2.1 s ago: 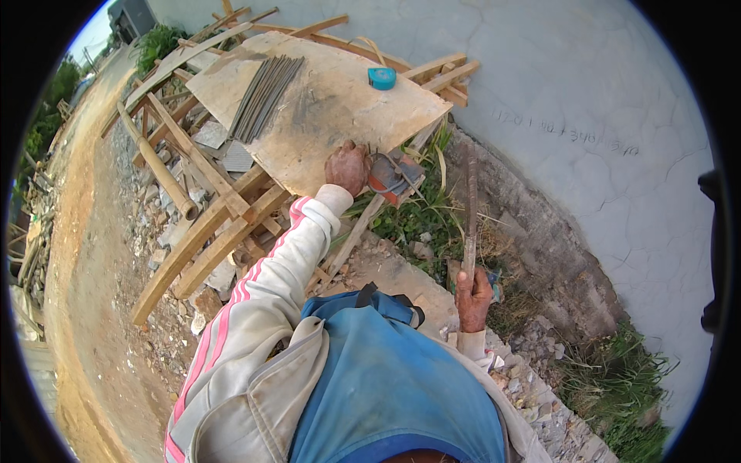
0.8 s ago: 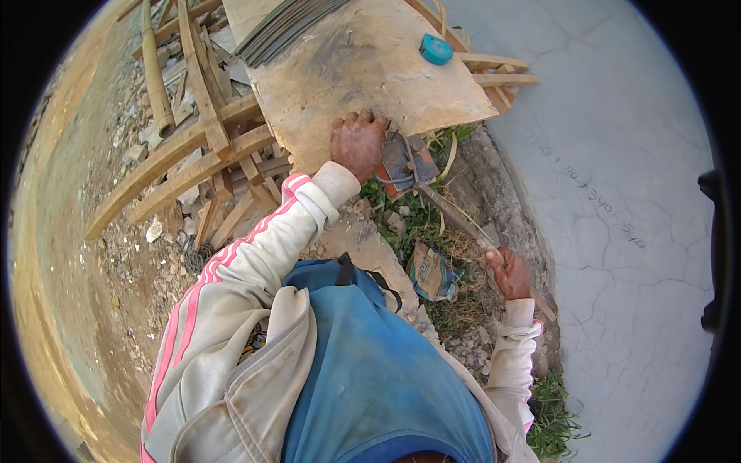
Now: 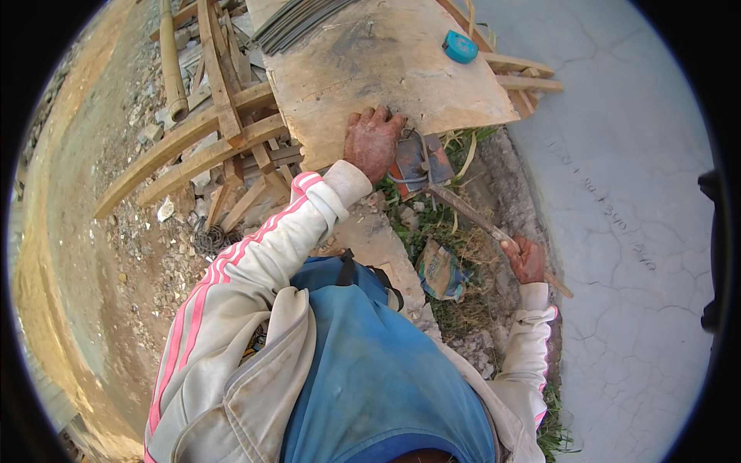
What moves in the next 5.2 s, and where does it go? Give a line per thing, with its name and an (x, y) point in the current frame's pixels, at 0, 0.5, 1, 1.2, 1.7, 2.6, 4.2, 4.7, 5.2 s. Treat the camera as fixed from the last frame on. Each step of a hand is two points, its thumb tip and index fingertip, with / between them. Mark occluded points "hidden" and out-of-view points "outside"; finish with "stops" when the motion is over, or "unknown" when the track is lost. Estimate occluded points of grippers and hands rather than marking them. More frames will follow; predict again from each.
long rusty rebar bending lever: (494, 233) (492, 234) (471, 261) (463, 273) (471, 285) (400, 301) (335, 320) (401, 283) (498, 299)
short steel rebar piece: (425, 160) (425, 162) (424, 158) (424, 157) (430, 155) (437, 162) (436, 166) (438, 177) (449, 168)
left hand: (395, 132)/(397, 125) (396, 130)/(394, 123) (396, 129)/(397, 120) (396, 129)/(397, 122) (399, 138)/(407, 124) (411, 137)/(414, 130) (412, 142)/(415, 131) (430, 138)/(426, 143) (429, 131)/(433, 136)
right hand: (500, 242)/(517, 254) (497, 244)/(512, 255) (470, 274)/(482, 292) (459, 283)/(470, 300) (464, 292)/(473, 310) (378, 351)/(365, 363) (280, 369)/(287, 384) (320, 363)/(326, 378) (369, 334)/(374, 338)

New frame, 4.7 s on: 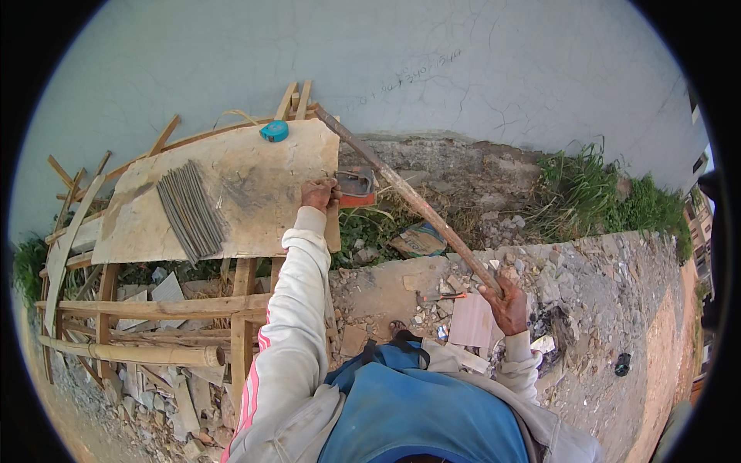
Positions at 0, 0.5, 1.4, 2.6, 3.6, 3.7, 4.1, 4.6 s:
long rusty rebar bending lever: (431, 215) (453, 159) hidden hidden hidden hidden hidden hidden
short steel rebar piece: (361, 185) (364, 166) hidden hidden hidden hidden hidden hidden
left hand: (332, 180)/(334, 184) (336, 168)/(339, 169) (355, 363)/(352, 364) (368, 405)/(366, 404) (352, 332)/(346, 331) (345, 317)/(342, 316) (258, 265)/(257, 262) (222, 237)/(211, 243)
right hand: (479, 287)/(491, 292) (462, 249)/(466, 255) (426, 216)/(421, 214) (420, 232)/(416, 232) (441, 233)/(437, 236) (445, 229)/(441, 233) (462, 220)/(459, 224) (473, 211)/(470, 216)

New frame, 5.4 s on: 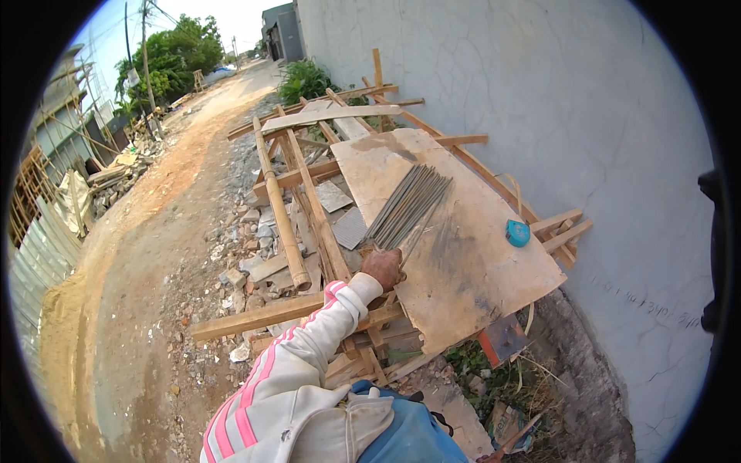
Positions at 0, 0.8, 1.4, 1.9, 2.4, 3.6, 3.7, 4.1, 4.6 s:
long rusty rebar bending lever: (518, 436) (594, 402) (553, 382) (543, 382) (537, 365) (539, 353) (539, 355) (545, 355) (557, 369)
short steel rebar piece: (419, 235) (453, 301) (517, 323) (513, 345) stops
left hand: (402, 275)/(396, 265) (453, 342)/(456, 335) (516, 395)/(518, 393) (518, 399)/(516, 400) (484, 310)/(486, 308) (491, 302)/(496, 290) (492, 303)/(495, 290) stops
right hand: (528, 445)/(524, 446) (555, 406)/(545, 420) (516, 417)/(514, 411) (519, 420)/(515, 425) (523, 407)/(524, 411) (528, 397)/(529, 405) (528, 397)/(530, 406) (530, 397)/(529, 406) (531, 409)/(529, 417)

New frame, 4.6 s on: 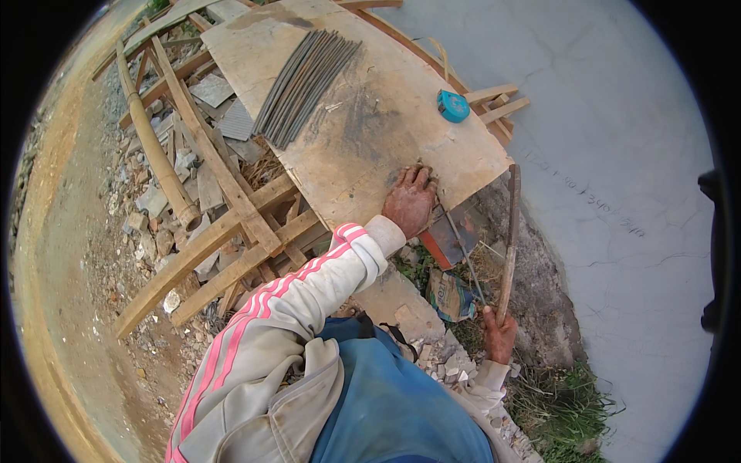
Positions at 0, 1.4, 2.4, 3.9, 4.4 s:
long rusty rebar bending lever: (509, 264) (501, 262) (487, 261) (514, 267) (512, 264)
right hand: (487, 308)/(485, 314) (483, 307)/(483, 313) (479, 304)/(480, 310) (529, 282)/(536, 279) (527, 274)/(533, 273)

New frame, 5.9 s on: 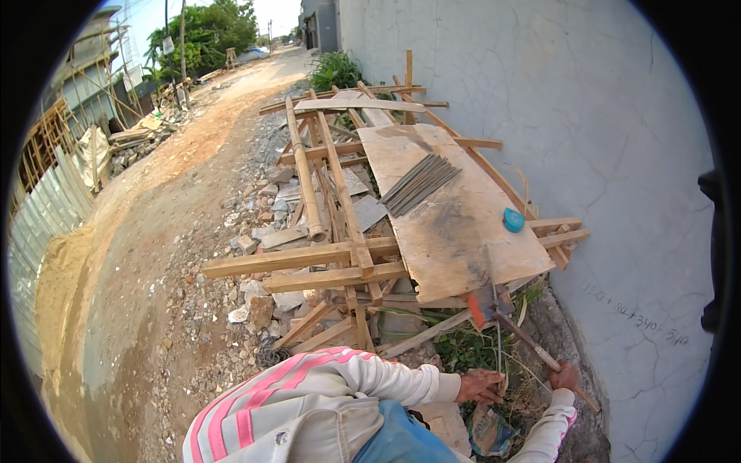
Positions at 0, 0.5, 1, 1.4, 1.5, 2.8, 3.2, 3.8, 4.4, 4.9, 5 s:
long rusty rebar bending lever: (546, 358) (540, 375) (509, 402) (520, 416) (523, 416) (463, 416) (469, 418) (479, 420) (454, 424) (425, 421) (426, 421)
short steel rebar piece: (498, 328) (496, 321) (491, 315) (492, 315) (491, 315) (491, 309) (490, 310) stops
left hand: (504, 374)/(502, 387) (490, 374)/(482, 387) (459, 353)/(449, 363) (463, 358)/(452, 368) (463, 357)/(451, 367) (433, 330)/(428, 322) (434, 331)/(431, 322) (436, 336)/(435, 326) (434, 323)/(438, 311) (430, 315)/(439, 303) (429, 316)/(439, 303)
right hand: (552, 368)/(555, 368) (545, 389)/(549, 392) (498, 417)/(508, 427) outside outside outside outside outside outside (369, 460)/outside (369, 461)/outside

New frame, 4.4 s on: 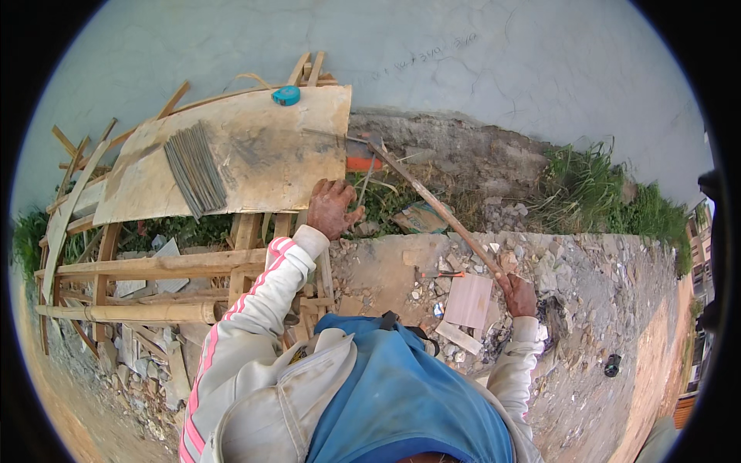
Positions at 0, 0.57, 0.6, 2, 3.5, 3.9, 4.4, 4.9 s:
long rusty rebar bending lever: (454, 223) (451, 244) (451, 244) (438, 255) (446, 133) (414, 137) (389, 130) (389, 131)
short steel rebar piece: (374, 149) (372, 155) (373, 155) (369, 151) (370, 103) (375, 135) (352, 138) (350, 143)
left hand: (360, 208)/(349, 201) (350, 210)/(341, 196) (350, 210)/(341, 197) (337, 203)/(329, 197) (349, 151)/(341, 153) (368, 176)/(360, 179) (340, 193)/(331, 195) (341, 207)/(333, 208)
right hand: (497, 275)/(507, 287) (486, 295)/(496, 313) (487, 294)/(497, 313) (463, 307)/(473, 323) (455, 165)/(453, 165) (425, 160)/(416, 164) (401, 155)/(407, 158) (403, 156)/(408, 157)

